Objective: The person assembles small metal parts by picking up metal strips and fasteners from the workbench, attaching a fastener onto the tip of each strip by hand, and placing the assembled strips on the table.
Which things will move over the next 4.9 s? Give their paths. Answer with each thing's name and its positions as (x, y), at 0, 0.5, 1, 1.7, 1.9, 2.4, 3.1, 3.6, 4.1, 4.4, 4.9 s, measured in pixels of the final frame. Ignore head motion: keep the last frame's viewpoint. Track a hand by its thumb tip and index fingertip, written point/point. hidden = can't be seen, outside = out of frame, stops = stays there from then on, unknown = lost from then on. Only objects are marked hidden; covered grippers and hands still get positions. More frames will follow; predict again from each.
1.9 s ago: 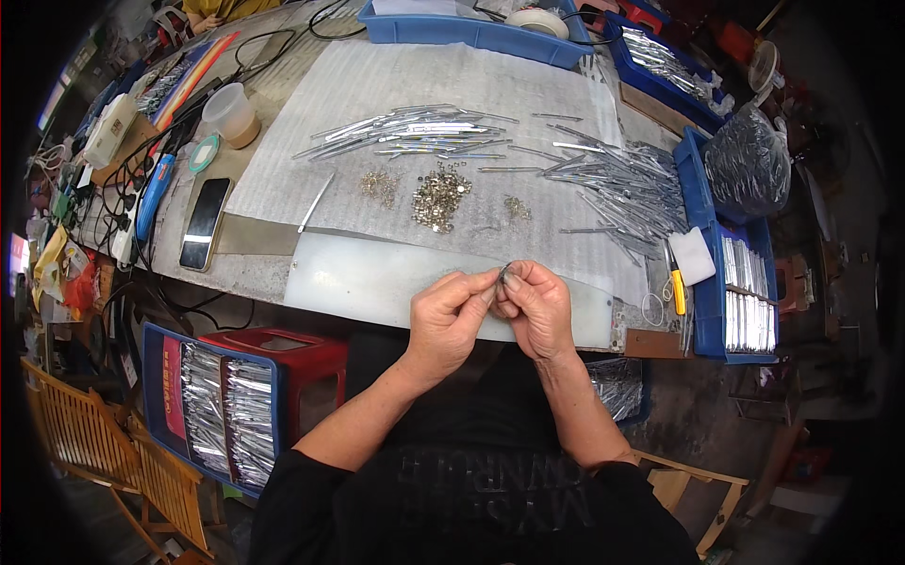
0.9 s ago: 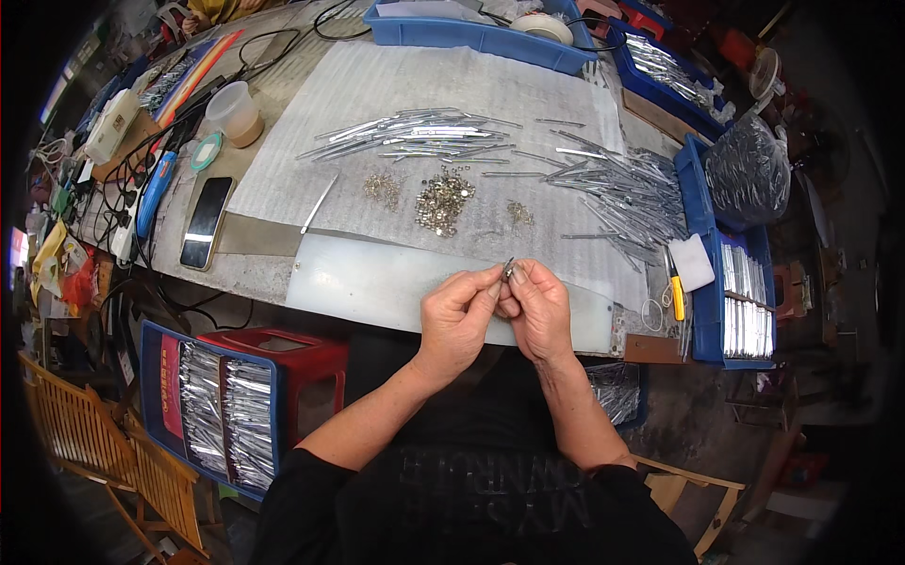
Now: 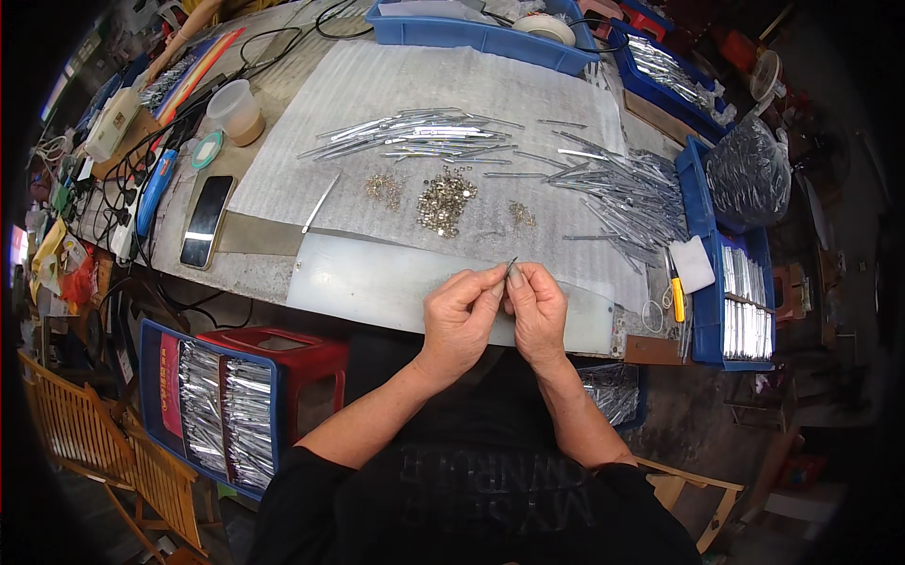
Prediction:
silver metal strip: (508, 268) (511, 274) (514, 275) (512, 274) (512, 277) (514, 281) (515, 281) (519, 284) (524, 288) (535, 290) (502, 291)
left hand: (497, 287)/(504, 269) (503, 291)/(510, 272) (506, 289)/(510, 270) (502, 291)/(508, 271) (501, 293)/(509, 273) (504, 297)/(511, 277) (504, 300)/(511, 280) (510, 301)/(517, 282) (511, 301)/(518, 287) (519, 306)/(528, 290) (479, 303)/(497, 289)
right hand: (516, 270)/(501, 276) (520, 272)/(518, 273) (527, 270)/(515, 277) (520, 271)/(511, 280) (524, 268)/(509, 285) (528, 263)/(533, 265) (522, 273)/(522, 275) (519, 285)/(522, 285) (529, 288)/(529, 293) (536, 289)/(536, 294) (565, 298)/(563, 297)

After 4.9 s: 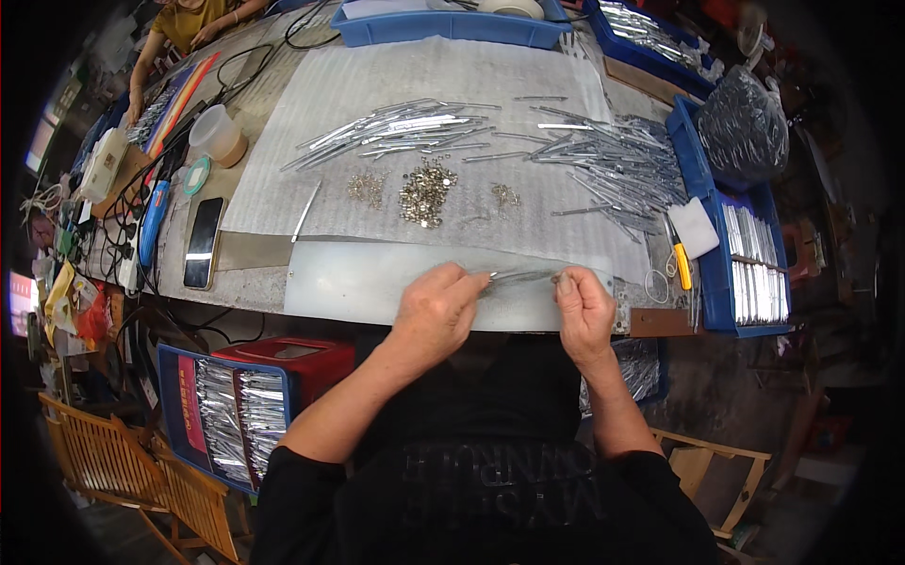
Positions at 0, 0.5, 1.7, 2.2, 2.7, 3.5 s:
silver metal strip: (489, 277) hidden hidden hidden hidden (304, 212)
silver metal strip: hidden hidden hidden hidden (324, 144) (507, 306)
left hand: (472, 291)/(487, 276) (498, 298)/(520, 280) (352, 201)/(356, 187) (310, 170)/(308, 166) (326, 158)/(322, 154) (503, 314)/(504, 298)
right hand: (561, 278)/(559, 276) (574, 286)/(571, 285) (594, 284)/(584, 284) unknown

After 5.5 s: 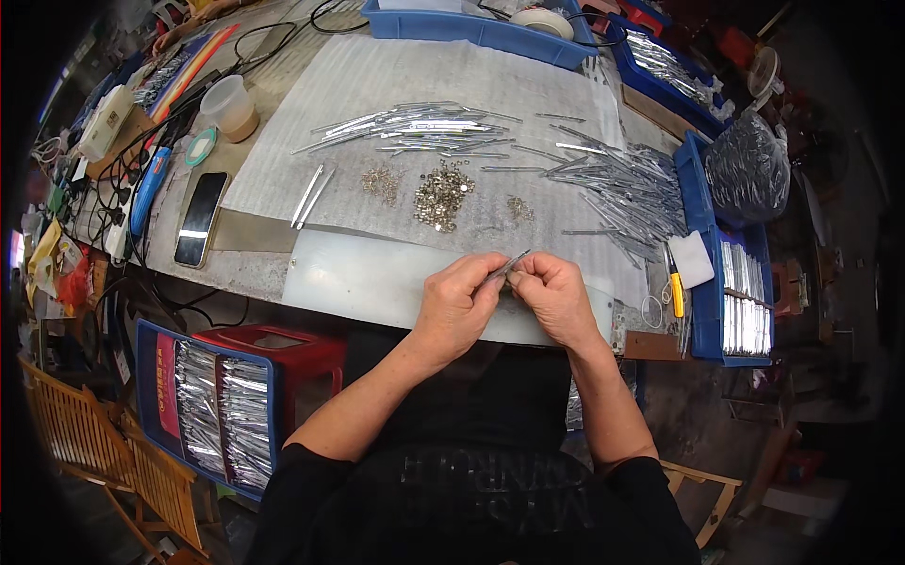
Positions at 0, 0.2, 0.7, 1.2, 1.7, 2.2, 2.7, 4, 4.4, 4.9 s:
left hand: (498, 278)/(501, 260) (501, 279)/(503, 262) (505, 280)/(510, 263) (502, 278)/(503, 266) (508, 287)/(507, 277) (505, 288)/(505, 279) unknown
right hand: (513, 273)/(509, 278) (514, 277)/(511, 283) (525, 275)/(528, 275) (525, 280)/(528, 278) (523, 279)/(527, 279) (518, 275)/(520, 274) (519, 270)/(518, 274) (567, 215)/(567, 208) (594, 211)/(594, 207) (501, 203)/(499, 195)

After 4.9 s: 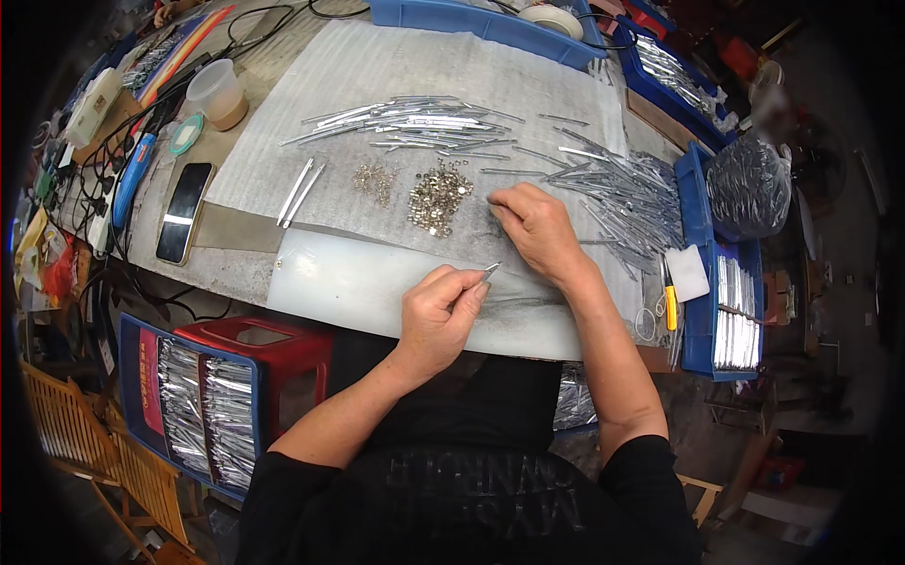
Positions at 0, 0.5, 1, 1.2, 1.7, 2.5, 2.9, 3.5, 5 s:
silver metal strip: (485, 274) (487, 274) (489, 276) (490, 275) (488, 273) (490, 270) (504, 276) stops
small round metal fastener: hidden hidden (477, 212) (477, 212) (478, 212) (512, 269) (510, 270) (511, 271) hidden
left hand: (483, 285)/(483, 277) (483, 285)/(485, 277) (487, 286)/(485, 279) (487, 286)/(486, 279) (484, 287)/(484, 277) (483, 283)/(489, 266) (493, 290)/(502, 273) (494, 289)/(501, 272) (497, 297)/(505, 279)
right hand: (500, 208)/(498, 198) (484, 210)/(470, 201) (502, 209)/(500, 200) (492, 213)/(490, 207) (495, 213)/(492, 214) (514, 270)/(511, 265) (515, 277)/(509, 275) (519, 273)/(500, 275) (515, 280)/(514, 278)

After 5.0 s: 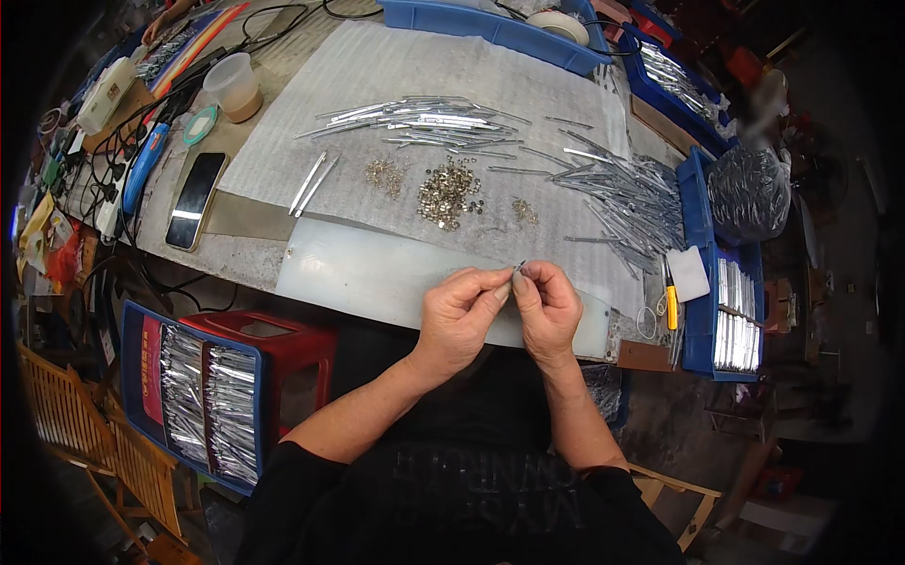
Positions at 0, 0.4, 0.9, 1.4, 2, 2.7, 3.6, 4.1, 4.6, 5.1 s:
silver metal strip: (515, 271) (522, 277) (523, 277) (534, 285) (534, 290) (531, 292) (555, 292) (529, 292) (518, 295) (411, 216)
left hand: (502, 289)/(510, 272) (508, 290)/(518, 274) (510, 296)/(516, 278) (516, 301)/(522, 285) (516, 303)/(525, 288) (509, 304)/(522, 288) (525, 312)/(546, 294) (499, 320)/(519, 299) (498, 317)/(514, 297) (509, 277)/(521, 263)
right hand: (520, 273)/(519, 272) (523, 275)/(523, 280) (526, 276)/(524, 282) (531, 282)/(529, 289) (533, 288)/(535, 292) (548, 294)/(548, 294) (592, 299)/(582, 296) stops

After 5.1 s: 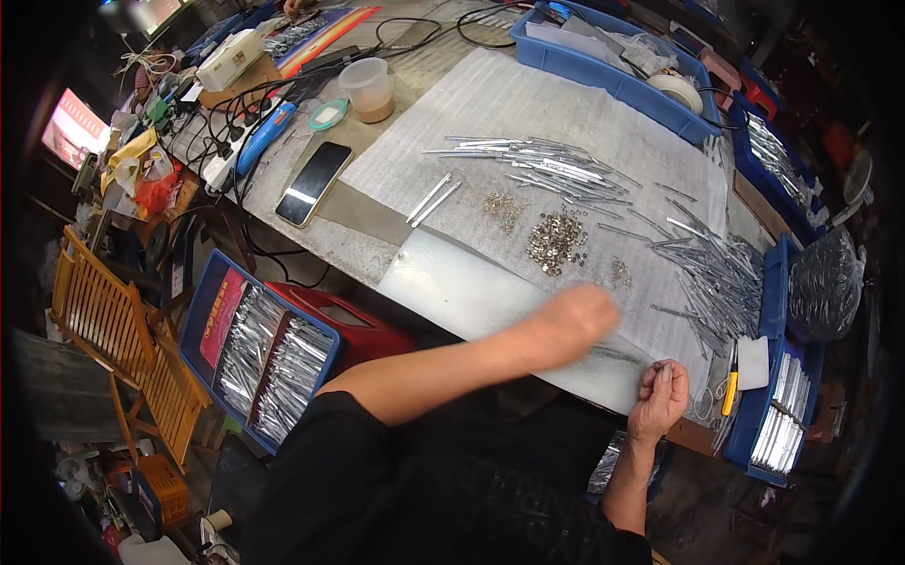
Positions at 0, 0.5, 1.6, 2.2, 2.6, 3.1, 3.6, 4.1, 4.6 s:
silver metal strip: (524, 259) (450, 178) (440, 203) stops
silver metal strip: hidden hidden (538, 221) (577, 354) (585, 341) (579, 326) stops
left hand: (593, 329)/(607, 319) (442, 181)/(446, 173) (511, 221)/(508, 216) (553, 357)/(552, 349) (579, 347)/(581, 338) (575, 328)/(575, 322) stops
right hand: (667, 365)/(658, 363) (666, 364)/(657, 361) (653, 364)/(647, 360) (622, 345)/(619, 335) (609, 337)/(603, 330) (636, 304)/(638, 300) (623, 290)/(625, 283) (620, 300)/(622, 296) (620, 299)/(620, 299)

